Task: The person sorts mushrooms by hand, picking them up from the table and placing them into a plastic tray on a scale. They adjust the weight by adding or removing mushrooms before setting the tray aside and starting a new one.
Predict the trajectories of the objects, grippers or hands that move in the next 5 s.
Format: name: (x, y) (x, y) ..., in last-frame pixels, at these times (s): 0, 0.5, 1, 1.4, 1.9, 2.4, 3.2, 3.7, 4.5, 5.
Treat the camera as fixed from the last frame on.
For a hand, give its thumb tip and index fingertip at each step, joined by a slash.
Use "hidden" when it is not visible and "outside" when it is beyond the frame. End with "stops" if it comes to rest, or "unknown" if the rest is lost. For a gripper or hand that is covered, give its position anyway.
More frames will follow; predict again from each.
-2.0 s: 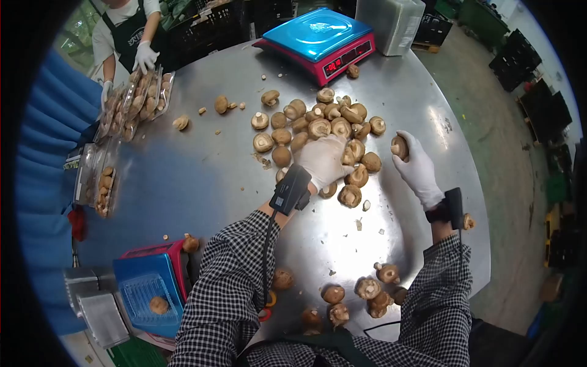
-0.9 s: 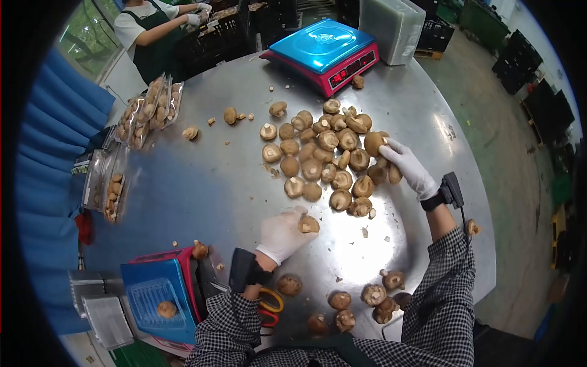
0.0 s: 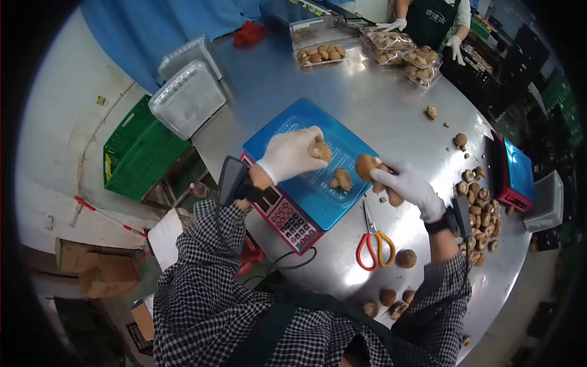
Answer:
brown mushroom: (394, 195) (375, 182) (356, 170) stops
brown mushroom: (320, 152) (326, 157) (313, 142) (303, 141) (306, 127) stops
brown mushroom: (367, 167) (355, 163) (326, 162) (326, 162) (326, 162) (326, 162) (326, 162) (326, 162) (326, 162) hidden
brown mushroom: (379, 183) (382, 166) (348, 143) (329, 144) (330, 138) (328, 140) stops
brown mushroom: hidden hidden hidden hidden hidden hidden hidden (479, 204) (413, 236) (286, 140)
brown mushroom: hidden hidden hidden hidden hidden hidden (488, 229) (493, 229) (431, 233) (315, 165)
brown mushroom: hidden hidden hidden hidden hidden hidden hidden (498, 234) (437, 262) (377, 204)
left hand: (326, 164)/(318, 141) (326, 164)/(325, 143) (314, 150)/(312, 128) (308, 152)/(307, 128) (310, 131)/(311, 111) (471, 190)/(480, 178) (474, 221)/(475, 208) (484, 213)/(483, 204) (429, 264)/(447, 219) (281, 152)/(282, 129)
right hand: (373, 171)/(372, 170) (363, 168)/(380, 162) (335, 152)/(346, 133) (319, 148)/(325, 128) (328, 136)/(334, 127) (491, 234)/(492, 234) (489, 231)/(498, 224) (493, 230)/(498, 226) (449, 238)/(436, 211) (313, 170)/(323, 156)

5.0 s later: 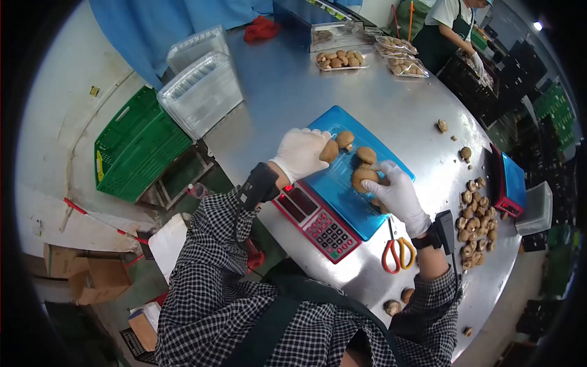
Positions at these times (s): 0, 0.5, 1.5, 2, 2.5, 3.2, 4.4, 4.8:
brown mushroom: (364, 179) (342, 158) (351, 152) (390, 167) (386, 169) stops
brown mushroom: (420, 216) (360, 163) (361, 182) (397, 203) (414, 224) (402, 325) (436, 287) hidden
round brown mushroom: hidden hidden hidden hidden hidden hidden (475, 224) (430, 217)
left hand: (325, 163)/(327, 139) (321, 154)/(322, 130) (359, 164)/(361, 136) (389, 180)/(399, 152) (385, 175)/(398, 155) (384, 183)/(396, 157) (385, 182)/(400, 159) (417, 226)/(422, 204)
right hand: (365, 185)/(371, 170) (356, 160)/(359, 147) (365, 198)/(375, 181) (400, 219)/(408, 206) (414, 236)/(417, 225) (399, 328)/(400, 323) (473, 225)/(479, 222) (426, 231)/(444, 202)

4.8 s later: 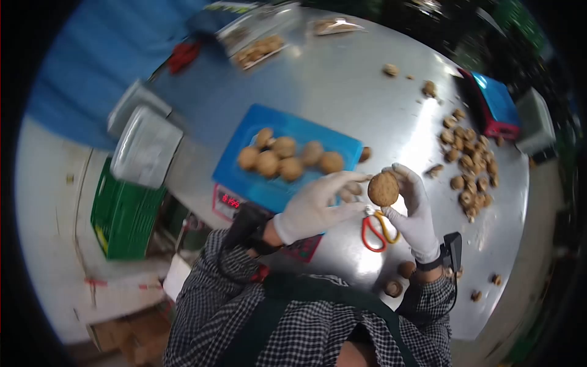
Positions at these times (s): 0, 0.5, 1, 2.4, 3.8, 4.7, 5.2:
clear plastic tray: (293, 165) (293, 165) (293, 165) (293, 165) (281, 78) (281, 65) (281, 65)
brown mushroom with stem: (351, 191) (351, 191) (351, 191) (351, 191) (319, 81) hidden hidden
brown mushroom: (331, 162) (331, 162) (331, 162) (331, 162) (300, 63) hidden hidden
brown mushroom: (263, 138) (263, 138) (263, 138) (263, 138) (261, 74) hidden hidden
brown mushroom: (249, 158) (249, 158) (249, 158) (249, 158) (259, 86) hidden hidden
brown mushroom: (312, 153) (312, 153) (312, 153) (312, 153) (292, 67) hidden hidden
round brown mushroom: (383, 189) (327, 191) (329, 177) (308, 179) (296, 78) hidden hidden
left hand: (359, 211)/(363, 180) (297, 229)/(290, 197) (294, 188)/(290, 162) (214, 168)/(210, 155) (250, 83)/(251, 86) (141, 135)/(140, 137) (137, 135)/(135, 139)
right hand: (379, 210)/(393, 166) (323, 211)/(323, 176) (322, 197)/(327, 161) (354, 194)/(351, 187) (317, 70)/(320, 71) (327, 112)/(332, 108) (380, 200)/(381, 188)

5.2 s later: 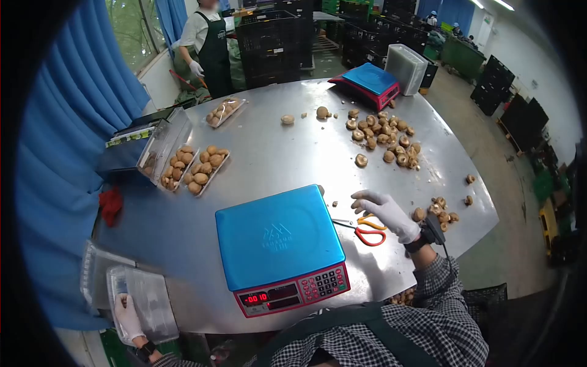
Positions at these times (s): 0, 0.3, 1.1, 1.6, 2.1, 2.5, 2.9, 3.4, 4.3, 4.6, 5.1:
clear plastic tray: (142, 303) (141, 304) (148, 236) (283, 241) (264, 239) stops
pale brown mushroom: (287, 119) (287, 119) (287, 119) (287, 119) (287, 119) (281, 117) (314, 111) hidden hidden (365, 149) hidden
brown mushroom: (322, 113) (322, 113) (322, 113) (322, 113) (322, 113) (320, 112) (373, 106) (385, 109) hidden hidden hidden
brown mushroom: hidden hidden hidden hidden hidden hidden hidden hidden (368, 135) (368, 135) (349, 133)
brown mushroom: hidden hidden hidden hidden hidden hidden hidden hidden (386, 142) (383, 152) (380, 154)
left hand: (127, 296)/(128, 302) (125, 296)/(125, 299) (153, 266)/(151, 267) (317, 257)/(308, 243) (286, 93)/(276, 89) (285, 120)/(278, 113) (309, 103)/(315, 106) (355, 105)/(349, 108) (374, 137)/(366, 136) (375, 150)/(366, 147) (356, 140)/(348, 129)
right hand: (361, 203)/(353, 198) (385, 201)/(377, 197) (372, 187)/(365, 183) (427, 38)/(418, 37) (351, 64)/(349, 62) (320, 118)/(315, 107) (373, 95)/(364, 100) (381, 109)/(378, 109) (391, 142)/(384, 144) (390, 156)/(381, 149) (387, 164)/(386, 153)

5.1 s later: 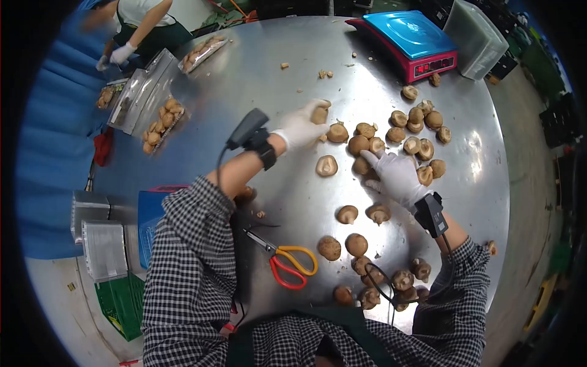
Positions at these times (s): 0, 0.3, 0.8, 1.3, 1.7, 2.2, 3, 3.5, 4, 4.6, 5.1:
brown mushroom: (319, 115) (309, 122) (281, 141) (230, 180) (127, 251) (170, 249) (156, 245) (142, 250) (166, 229) (171, 233) (171, 233)
brown mushroom: (337, 133) (342, 134) (339, 132) (254, 147) (141, 243) (183, 240) (190, 245) stops
brown mushroom: (358, 145) (358, 145) (355, 147) (337, 140) (184, 243) (196, 251) (205, 253) stops
brown mushroom: (362, 165) (370, 167) (366, 171) (360, 177) (214, 233) (209, 229) (188, 217) stops
brown mushroom with stem: hidden hidden hidden (336, 161) (278, 204) (222, 247) (198, 239) (199, 238) (200, 237) (197, 235) (193, 237)
brown mushroom: hidden hidden hidden hidden hidden hidden hidden (148, 272) (153, 263) (160, 252) (175, 256)
left hand: (328, 128)/(325, 106) (336, 138)/(346, 120) (333, 134)/(338, 123) (235, 161)/(263, 134) (143, 257)/(134, 233) (178, 258)/(167, 225) (162, 254)/(156, 229) (144, 261)/(147, 236) (174, 235)/(162, 220) (169, 257)/(159, 234) (170, 258)/(168, 248)
right hand: (370, 181)/(377, 163) (372, 177)/(372, 155) (362, 161)/(357, 136) (350, 145)/(326, 139) (189, 263)/(170, 230) (202, 273)/(188, 236) (171, 232)/(162, 216) (166, 272)/(163, 265) (224, 293)/(228, 276) (199, 242)/(192, 228) (194, 241)/(183, 219)

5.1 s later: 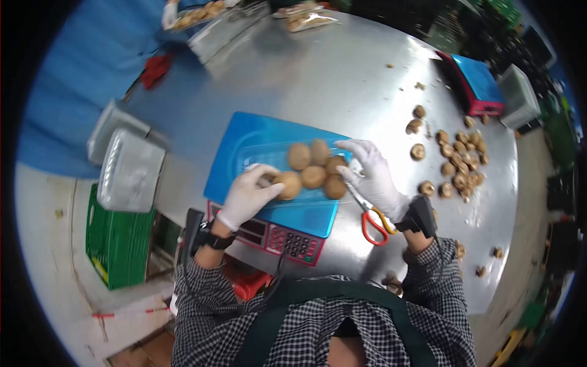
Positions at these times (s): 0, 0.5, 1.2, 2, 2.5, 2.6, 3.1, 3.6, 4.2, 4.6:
brown mushroom: hidden hidden (426, 189) (426, 189) (432, 181) (434, 180) (426, 177) (446, 175) hidden hidden
brown mushroom: hidden hidden hidden (449, 190) (449, 190) (449, 190) (449, 190) (449, 190) (432, 180) (438, 176)
brown mushroom: hidden hidden hidden (451, 150) (451, 150) (450, 150) (473, 159) (456, 213) stops
left hand: (279, 187)/(276, 176) (283, 192)/(283, 178) (318, 145)/(321, 131) (435, 174)/(434, 162) (434, 187)/(431, 173) (439, 186)/(433, 175) (425, 191)/(427, 180) (448, 183)/(445, 173) (437, 174)/(427, 177) (444, 174)/(438, 163)
right hand: (339, 169)/(340, 144) (331, 157)/(326, 142) (421, 125)/(426, 118) (460, 182)/(456, 180) (454, 152)/(457, 146) (450, 144)/(454, 138) (474, 162)/(463, 157) (454, 217)/(460, 214) (445, 225)/(451, 208) (457, 202)/(459, 191)

